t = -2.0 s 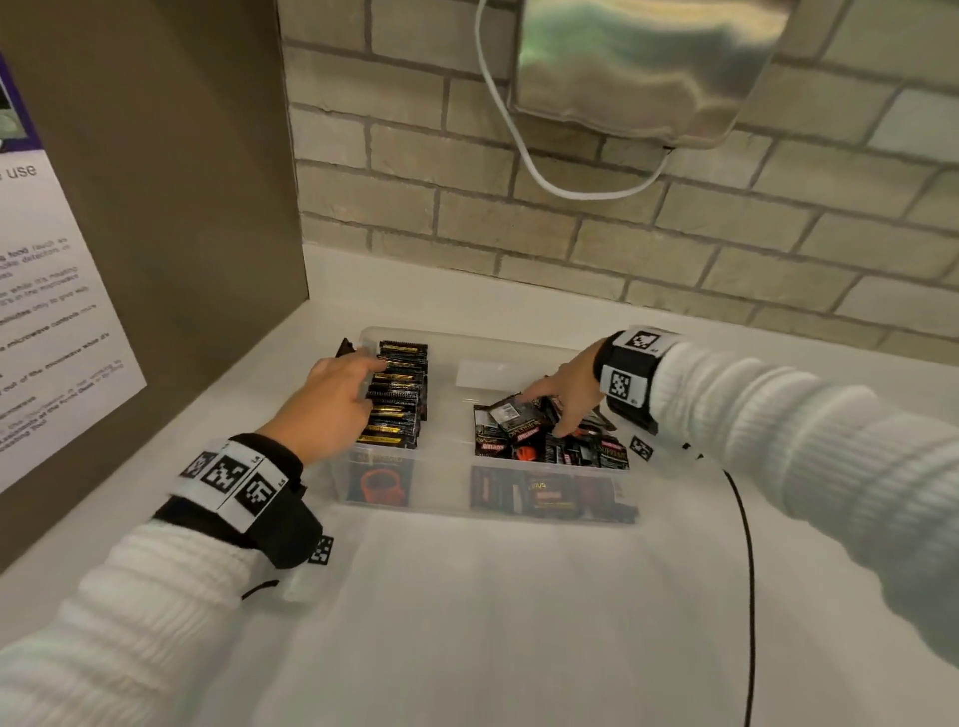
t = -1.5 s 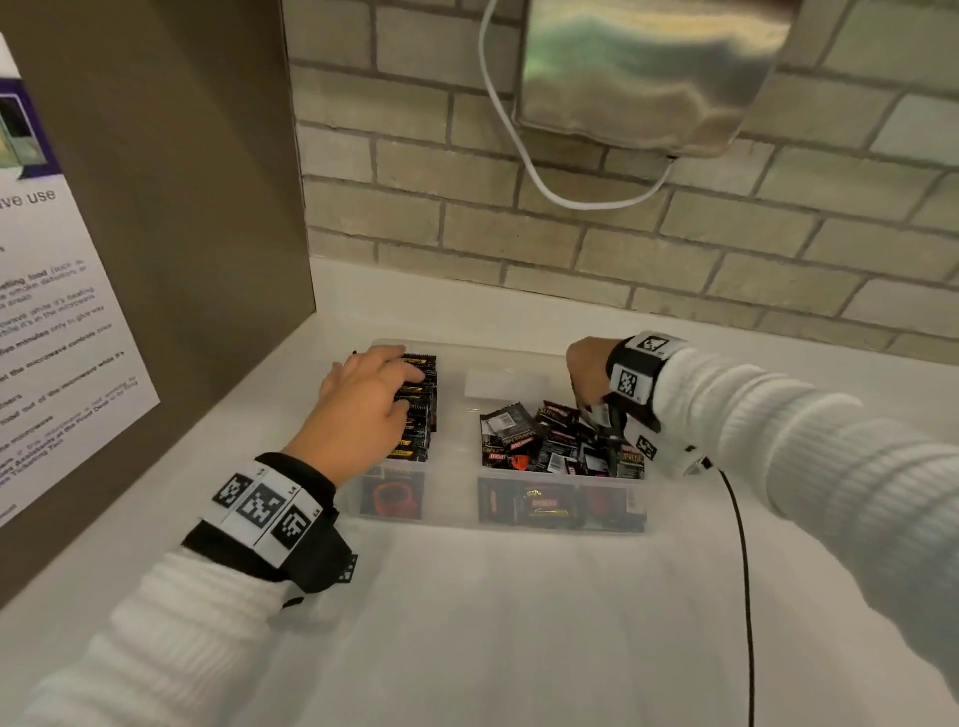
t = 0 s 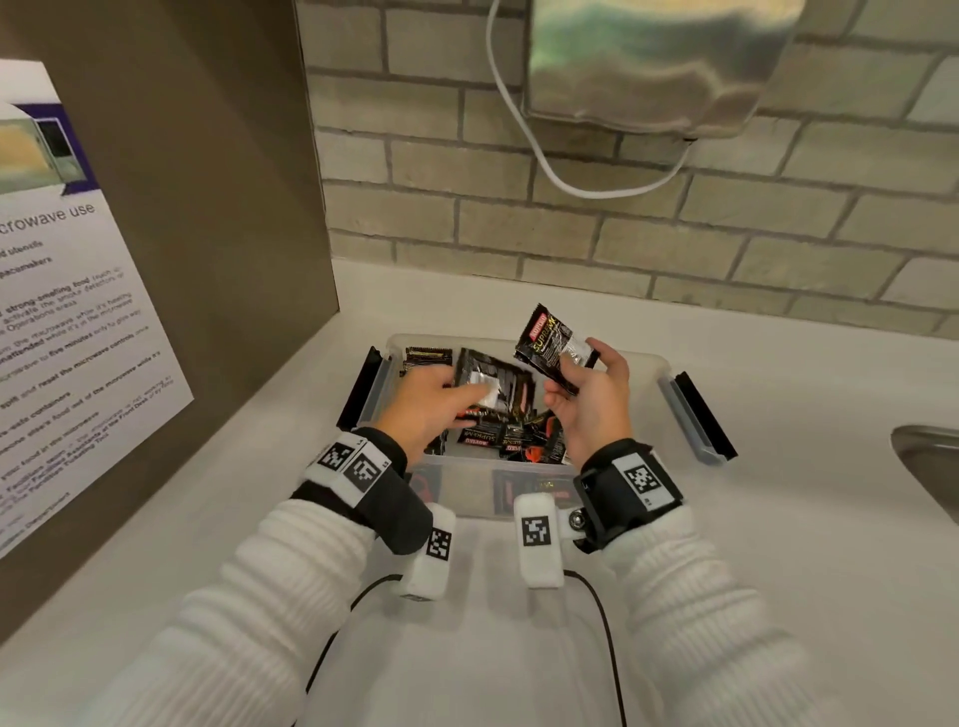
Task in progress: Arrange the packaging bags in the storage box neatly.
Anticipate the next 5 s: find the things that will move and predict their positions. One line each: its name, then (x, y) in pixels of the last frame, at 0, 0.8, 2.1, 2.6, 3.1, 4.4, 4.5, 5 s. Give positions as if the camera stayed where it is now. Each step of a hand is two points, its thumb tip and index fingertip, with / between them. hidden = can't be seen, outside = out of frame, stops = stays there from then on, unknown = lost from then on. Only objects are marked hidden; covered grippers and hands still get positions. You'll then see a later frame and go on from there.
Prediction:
stack of black coffee sachets: (524, 367) (487, 357) (450, 347) (511, 341) (525, 339) (518, 364) (516, 365) (500, 367)
left hand: (489, 383)/(489, 382) (486, 360)/(490, 354) (444, 335)/(428, 355) (470, 338)/(459, 337) (516, 363)/(504, 358) (424, 348)/(446, 351) (433, 334)/(448, 357) (479, 331)/(473, 352)
right hand: (559, 365)/(583, 340) (514, 355)/(509, 372) (583, 355)/(586, 357) (534, 346)/(522, 342) (521, 324)/(512, 322) (524, 349)/(517, 351) (523, 349)/(516, 351) (520, 345)/(510, 337)

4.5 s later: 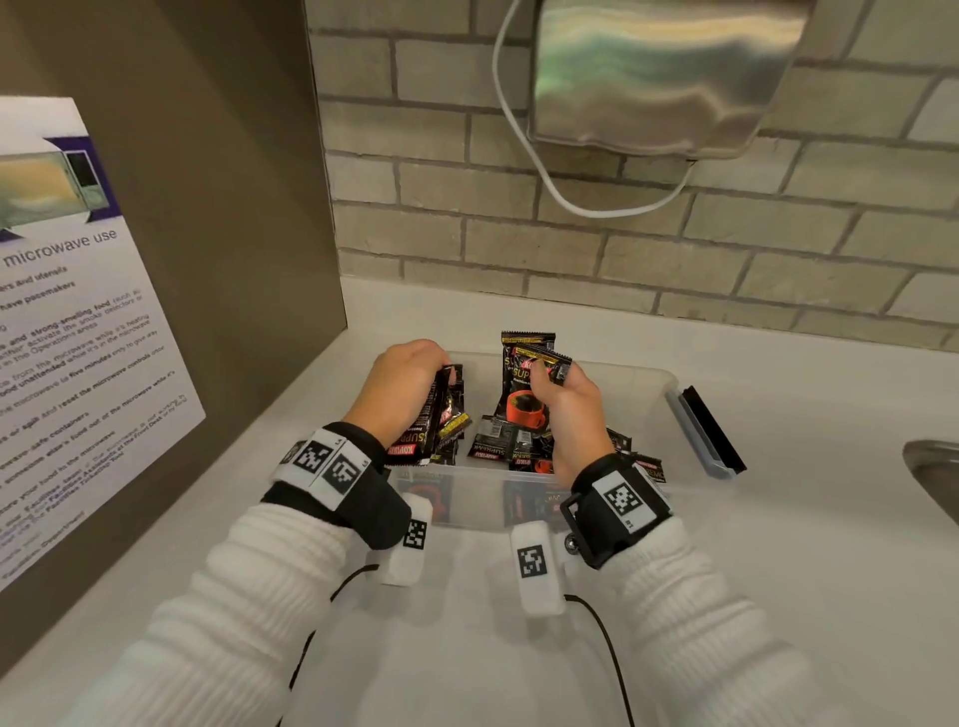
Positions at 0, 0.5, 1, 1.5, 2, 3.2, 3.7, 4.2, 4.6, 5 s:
stack of black coffee sachets: (524, 382) (508, 385) (512, 388) (507, 388) (465, 372) (501, 402) (422, 325) (490, 376) (499, 377) (499, 386)
left hand: (443, 353)/(457, 375) (488, 349)/(481, 370) (496, 358)/(495, 376) (450, 311)/(474, 329) (387, 316)/(396, 330) (497, 380)/(495, 364) (391, 289)/(395, 288) (470, 353)/(484, 375) (477, 355)/(493, 358) (481, 364)/(500, 364)
right hand: (531, 367)/(523, 368) (529, 363)/(518, 355) (518, 360)/(522, 348) (528, 364)/(524, 363) (467, 393)/(477, 383) (534, 376)/(526, 365) (546, 369)/(541, 372) (543, 359)/(532, 339) (544, 356)/(543, 340) (522, 352)/(504, 353)

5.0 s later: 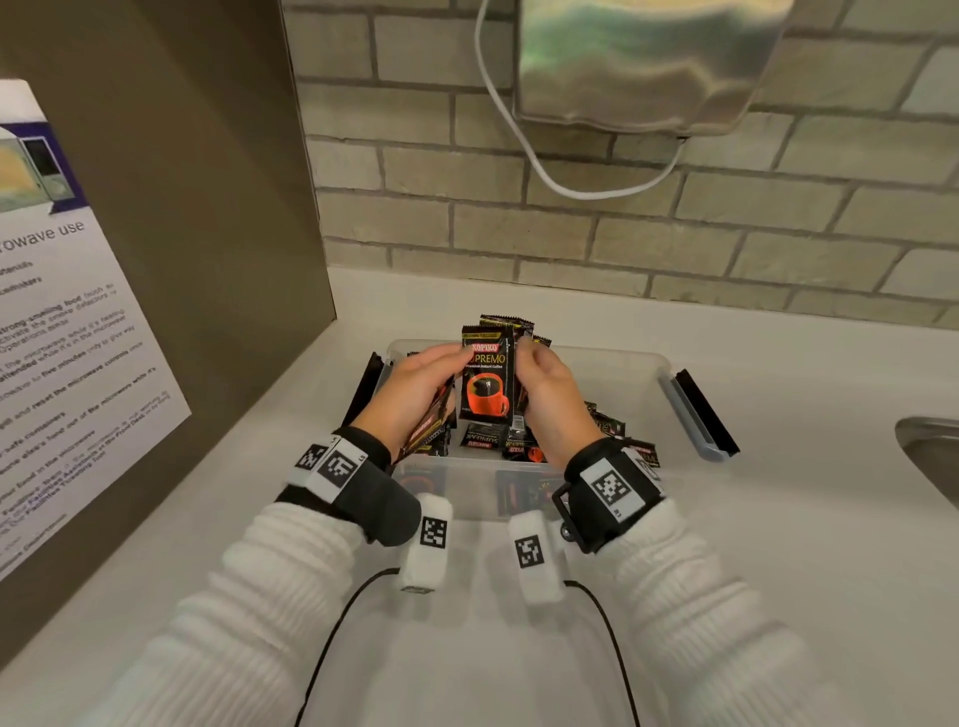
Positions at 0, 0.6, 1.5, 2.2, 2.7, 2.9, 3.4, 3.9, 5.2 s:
stack of black coffee sachets: (489, 375) (486, 365) (512, 360) (510, 361) (510, 364) (511, 364) (480, 367) (481, 370) (506, 337)
left hand: (470, 352)/(489, 352) (471, 339)/(478, 346) (438, 328)/(443, 305) (494, 381)/(477, 343) (498, 382)/(490, 314) (499, 377)/(487, 312) (509, 332)/(526, 349) (519, 328)/(529, 359) (498, 354)/(493, 317)
right hand: (511, 339)/(493, 340) (510, 371)/(520, 319) (513, 369)/(521, 346) (518, 377)/(523, 335) (508, 376)/(498, 329) (541, 327)/(496, 329) (487, 345)/(478, 333) (455, 427)/(475, 305) (505, 316)/(493, 286)

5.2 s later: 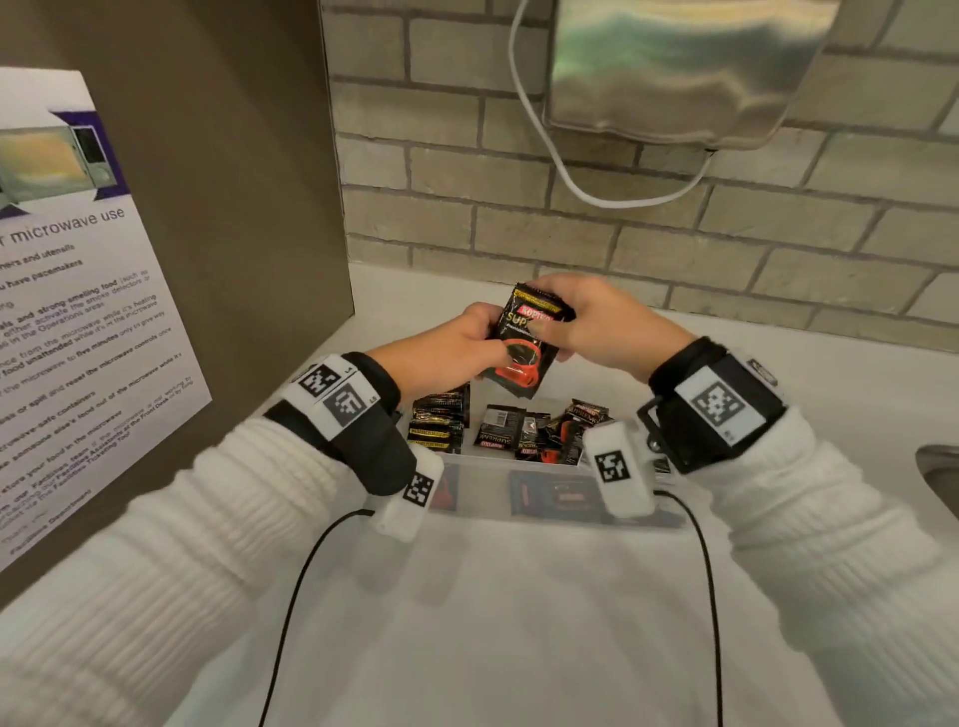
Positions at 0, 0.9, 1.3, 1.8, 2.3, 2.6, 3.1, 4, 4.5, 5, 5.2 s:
stack of black coffee sachets: (526, 342) (624, 364) (616, 339) (524, 366) (490, 375) (492, 376) (506, 392) stops
stack of black coffee sachets: hidden hidden hidden hidden hidden hidden hidden hidden (634, 454) (507, 386) (492, 387)
loose pile of black coffee sachets: (551, 445) (609, 424) (604, 425) (573, 454) stops
left hand: (517, 358)/(513, 320) (549, 402)/(559, 403) (556, 401)/(563, 399) (540, 425)/(517, 450) (536, 429)/(509, 452) (533, 429)/(505, 452) (450, 347)/(450, 329) (424, 400)/(429, 377) (424, 401)/(429, 375) (512, 328)/(541, 363) (488, 348)/(522, 366)
right hand: (526, 321)/(516, 290) (650, 346)/(639, 342) (642, 316)/(628, 309) (528, 336)/(512, 334) (500, 347)/(492, 348) (514, 347)/(494, 329) (516, 350)/(510, 333) (662, 494)/(578, 432) (650, 481)/(636, 450) (512, 400)/(508, 369) (507, 396)/(528, 370)

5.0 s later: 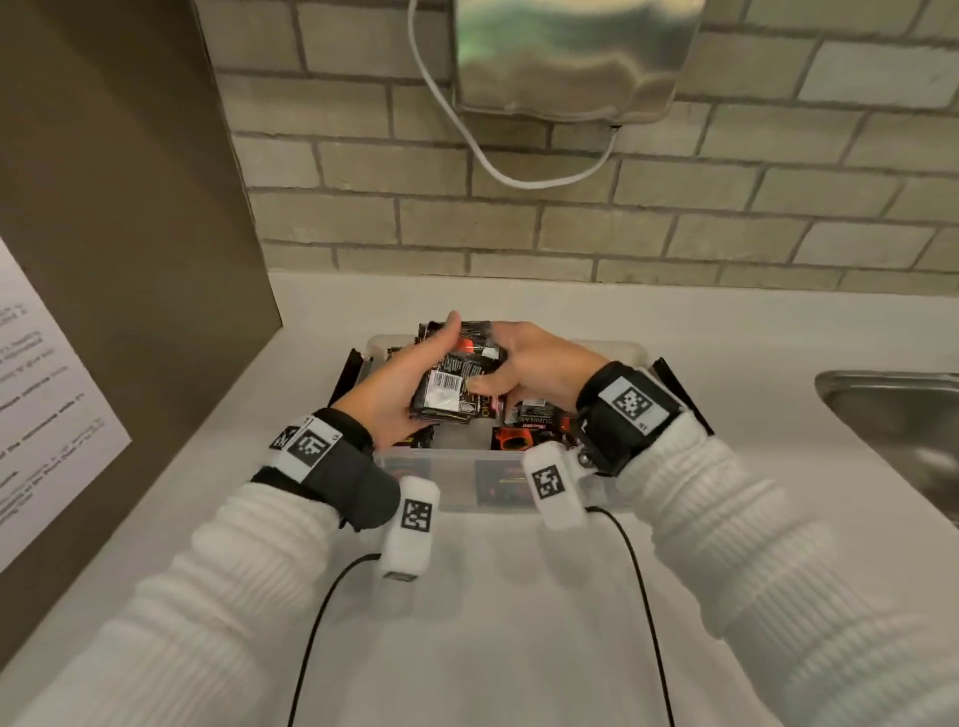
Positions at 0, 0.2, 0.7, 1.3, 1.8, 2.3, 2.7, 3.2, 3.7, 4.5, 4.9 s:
stack of black coffee sachets: (458, 375) (443, 378) (424, 359) (413, 356) (412, 350) (462, 378) (455, 359) (459, 359) (445, 346) (458, 341) (451, 361)
left hand: (455, 316)/(489, 347) (433, 339)/(470, 353) (425, 337)/(432, 335) (413, 335)/(410, 334) (407, 335)/(410, 324) (479, 388)/(468, 375) (457, 364)/(462, 348) (451, 354)/(462, 345) (445, 355)/(430, 332) (430, 348)/(431, 328) (444, 364)/(435, 328)
right hand: (466, 387)/(457, 358) (459, 385)/(475, 356) (500, 349)/(509, 323) (489, 369)/(482, 357) (488, 361)/(490, 338) (487, 369)/(496, 325) (497, 334)/(506, 315) (511, 349)/(534, 306) (507, 362)/(485, 346) (460, 366)/(464, 346) (463, 359)/(470, 355)

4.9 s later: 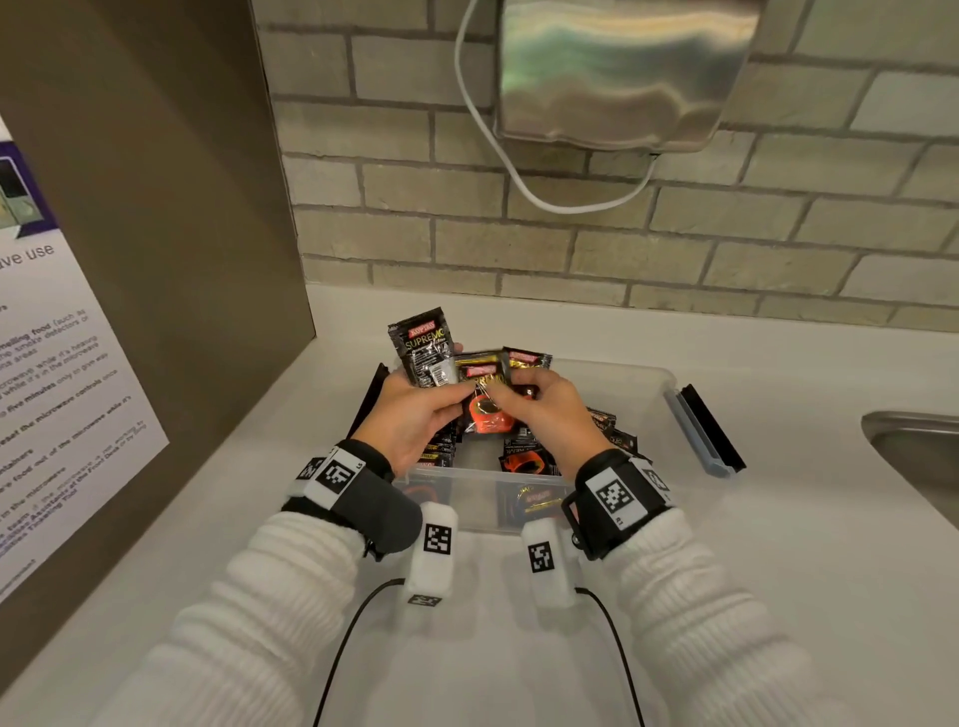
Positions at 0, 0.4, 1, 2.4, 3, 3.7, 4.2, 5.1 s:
stack of black coffee sachets: (479, 382) (515, 377) (492, 367) (508, 371) (464, 387) (456, 381) (453, 373) (490, 332)
left hand: (472, 385)/(465, 348) (445, 357)/(465, 350) (469, 377)/(452, 348) (454, 362)/(454, 344) (421, 378)/(463, 342) (456, 319)/(505, 339) (469, 341)/(495, 347) (497, 349)/(477, 319)
right hand: (492, 382)/(498, 378) (526, 388)/(543, 336) (527, 375)/(500, 359) (523, 381)/(542, 329) (469, 385)/(483, 353) (433, 441)/(442, 294) (446, 416)/(446, 311) (491, 325)/(481, 308)

